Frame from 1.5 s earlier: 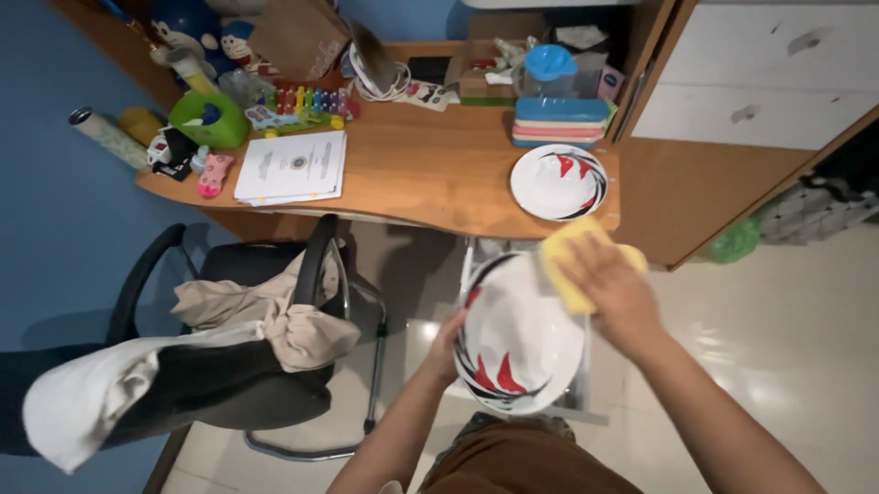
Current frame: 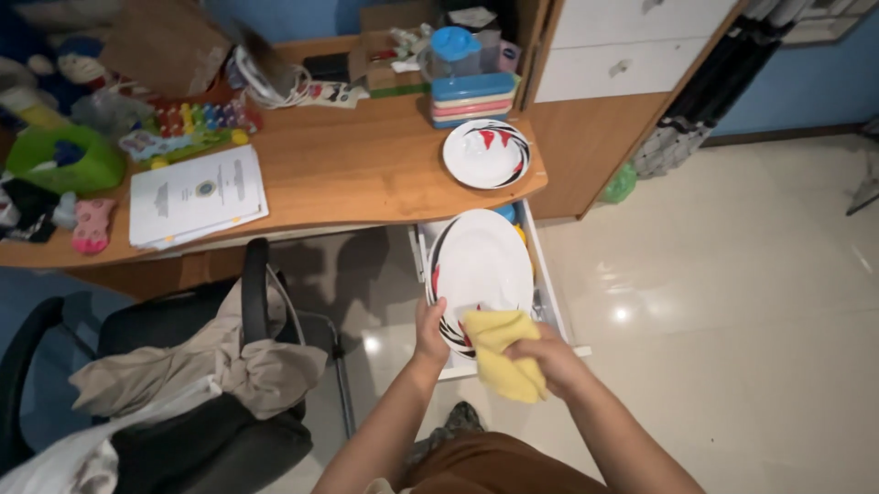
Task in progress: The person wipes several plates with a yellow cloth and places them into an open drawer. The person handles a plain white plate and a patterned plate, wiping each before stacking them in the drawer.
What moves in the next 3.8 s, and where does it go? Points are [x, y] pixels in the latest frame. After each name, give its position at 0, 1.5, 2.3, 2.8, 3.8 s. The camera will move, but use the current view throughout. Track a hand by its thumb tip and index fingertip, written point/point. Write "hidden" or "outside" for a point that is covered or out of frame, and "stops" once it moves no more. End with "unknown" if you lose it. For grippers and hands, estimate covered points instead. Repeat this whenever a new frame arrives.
white plate with red and black pattern: [479, 281] [527, 249] [549, 280] [556, 278] [461, 283]
yellow cloth: [504, 353] [609, 255] [526, 270] [550, 257] [495, 270]
left hand: [439, 299]/[441, 274] [483, 279]/[480, 251] [499, 309]/[513, 289] [502, 297]/[516, 281] [426, 311]/[428, 284]
right hand: [513, 355]/[503, 332] [628, 266]/[614, 272] [555, 280]/[519, 279] [555, 270]/[535, 259] [508, 288]/[507, 263]

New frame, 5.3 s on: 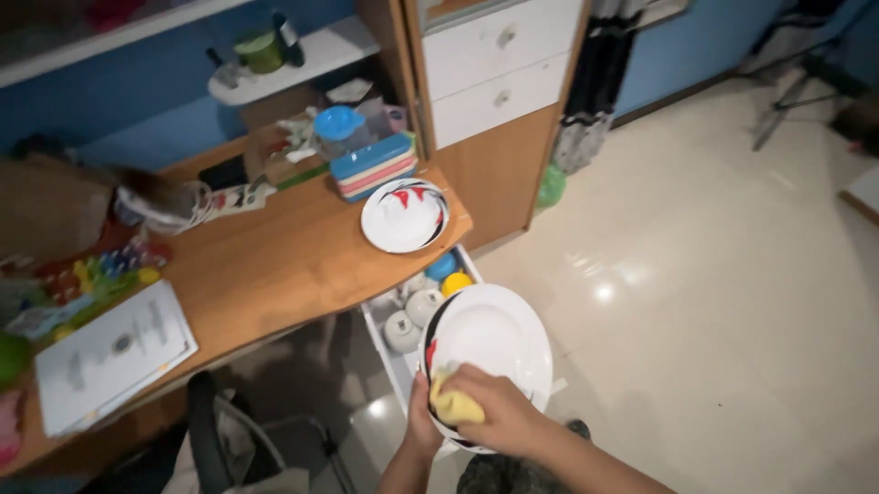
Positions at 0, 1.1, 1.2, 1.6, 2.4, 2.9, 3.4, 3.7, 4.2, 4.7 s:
white plate with red and black pattern: [486, 365] [463, 308] [463, 314] [521, 350] [449, 366] [375, 369] [367, 394] [345, 408] [252, 421] [383, 354]
yellow cloth: [455, 402] [495, 353] [507, 335] [495, 283] [454, 300] [364, 421] [404, 332] [313, 389] [322, 371] [328, 379]
left hand: [418, 377]/[444, 356] [422, 345]/[420, 315] [426, 352]/[417, 319] [485, 370]/[469, 340] [414, 398]/[402, 357] [328, 398]/[334, 364] [321, 419]/[338, 379] [298, 434]/[306, 394] [204, 479]/[204, 434] [313, 372]/[337, 346]
right hand: [466, 430]/[442, 401] [514, 366]/[494, 352] [521, 348]/[503, 334] [510, 301]/[496, 274] [463, 321]/[454, 289] [373, 451]/[340, 431] [391, 347]/[401, 314] [300, 412]/[290, 382] [314, 384]/[309, 350] [326, 401]/[307, 380]

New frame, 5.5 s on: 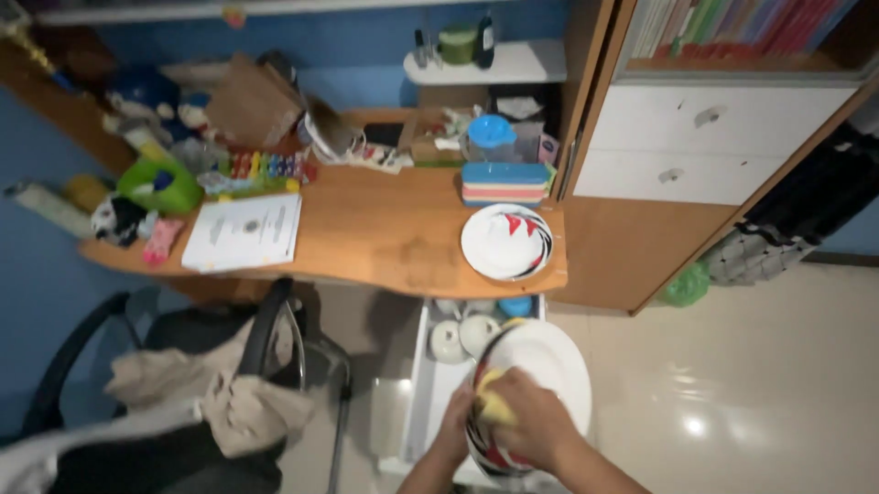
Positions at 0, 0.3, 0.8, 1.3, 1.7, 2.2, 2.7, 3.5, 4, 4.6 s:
white plate with red and black pattern: [530, 394] [537, 404] [542, 394] [439, 435] [405, 419] [373, 415] [452, 391] [481, 378] stops
yellow cloth: [493, 399] [531, 428] [526, 438] [549, 410] [453, 304] [421, 257] stops
left hand: [476, 396]/[490, 372] [478, 406]/[492, 375] [483, 402]/[500, 382] [394, 452]/[397, 434] [368, 427]/[366, 404] [335, 441]/[346, 441] [385, 377]/[435, 393] [453, 396]/[454, 409] [463, 394]/[446, 406] [468, 395]/[441, 408]
right hand: [497, 431]/[489, 393] [553, 455]/[528, 432] [540, 467]/[520, 437] [563, 435]/[545, 393] [451, 299]/[460, 285] [414, 306]/[408, 278] [486, 410]/[478, 408] [521, 357]/[520, 361] [524, 365]/[522, 372] [528, 369]/[526, 372]

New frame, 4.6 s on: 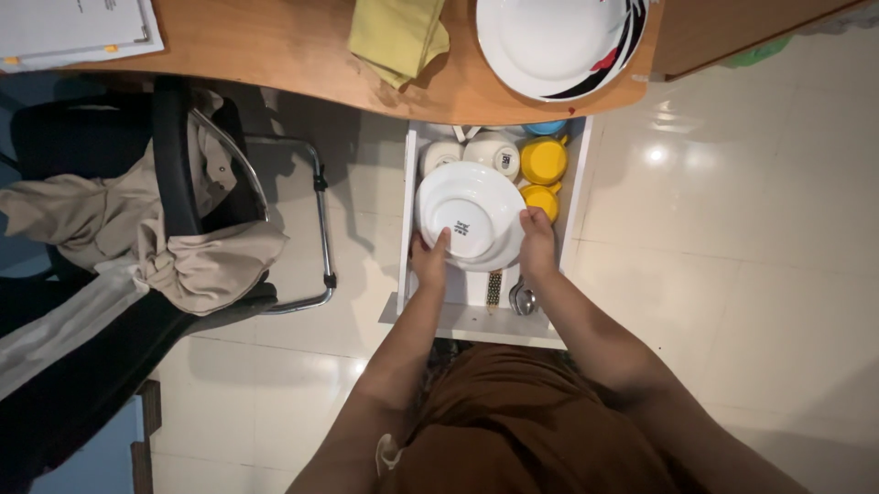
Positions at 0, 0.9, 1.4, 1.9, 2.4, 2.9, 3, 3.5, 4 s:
left hand: [451, 226]/[420, 232] [452, 229]/[422, 233] [454, 227]/[422, 232] [452, 229]/[420, 234] [451, 229]/[417, 234] [449, 238]/[417, 240] [441, 241]/[412, 244] [395, 237]/[404, 246] [385, 228]/[386, 225]
right hand: [529, 208]/[525, 211] [527, 216]/[529, 210] [530, 218]/[530, 213] [534, 219]/[527, 212] [534, 223]/[526, 213] [533, 228]/[529, 213] [531, 225]/[529, 209] [517, 239]/[529, 226] [519, 266]/[537, 255]

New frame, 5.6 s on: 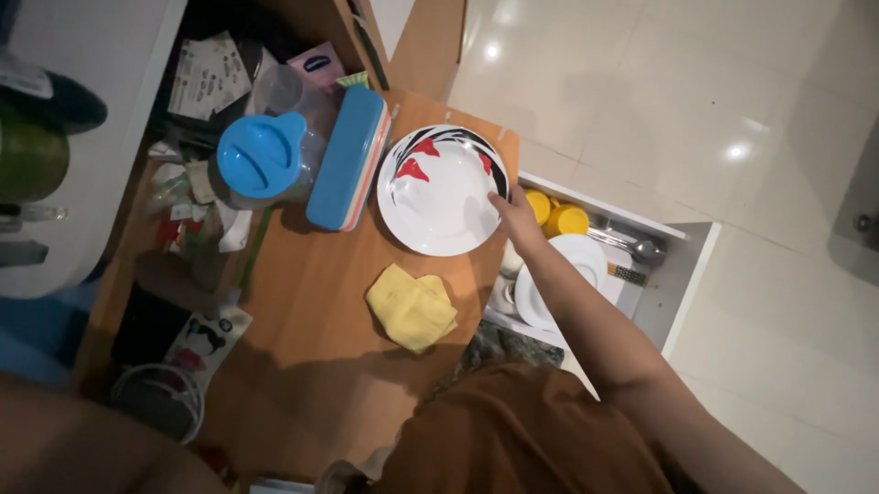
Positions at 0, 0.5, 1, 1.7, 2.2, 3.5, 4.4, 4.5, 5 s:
white plate with red and black pattern: [442, 191] [438, 193] [436, 261] [386, 404] [429, 439] [522, 305] [555, 277] [561, 267] [594, 286]
yellow cloth: [412, 307] [412, 307] [412, 307] [412, 282] [458, 292] [504, 390] [542, 354] [548, 342] [626, 344]
right hand: [492, 194]/[499, 191] [492, 201]/[498, 189] [502, 247]/[498, 225] [419, 305]/[425, 298] [473, 326]/[470, 300] [547, 437]/[527, 384] [543, 438]/[541, 377] [560, 424]/[553, 354] [668, 424]/[637, 349]

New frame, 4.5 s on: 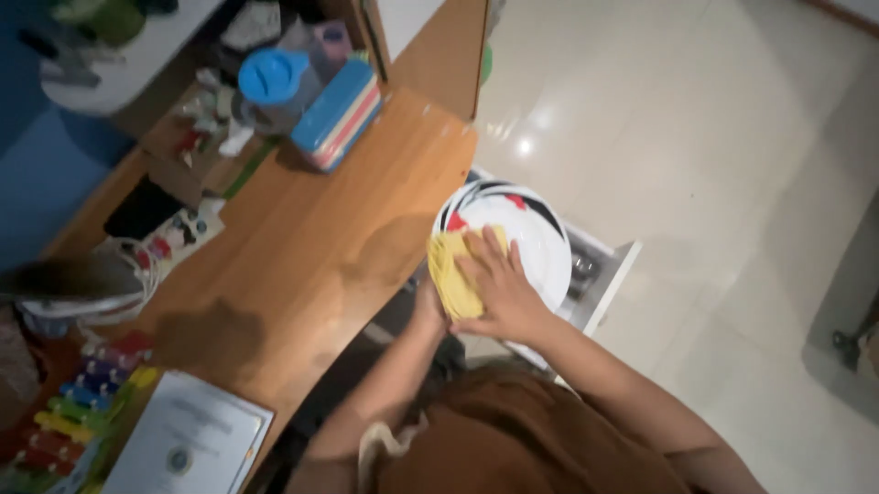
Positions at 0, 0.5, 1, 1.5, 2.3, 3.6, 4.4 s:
white plate with red and black pattern: [501, 252] [528, 260] [531, 281] [497, 280] [562, 250] [608, 258] [569, 276]
yellow cloth: [460, 270] [508, 280] [502, 294] [546, 199] [569, 190] [564, 225] [533, 318]
left hand: [431, 284]/[456, 282] [493, 279]/[497, 268] [497, 314]/[496, 294] [438, 300]/[450, 281] [500, 224]/[512, 241] [530, 243]/[554, 243] [502, 311]/[521, 294]
right hand: [450, 334]/[457, 265] [539, 340]/[528, 279] [542, 335]/[523, 302] [576, 230]/[574, 205] [555, 239]/[556, 186] [587, 270]/[577, 227] [587, 352]/[558, 337]

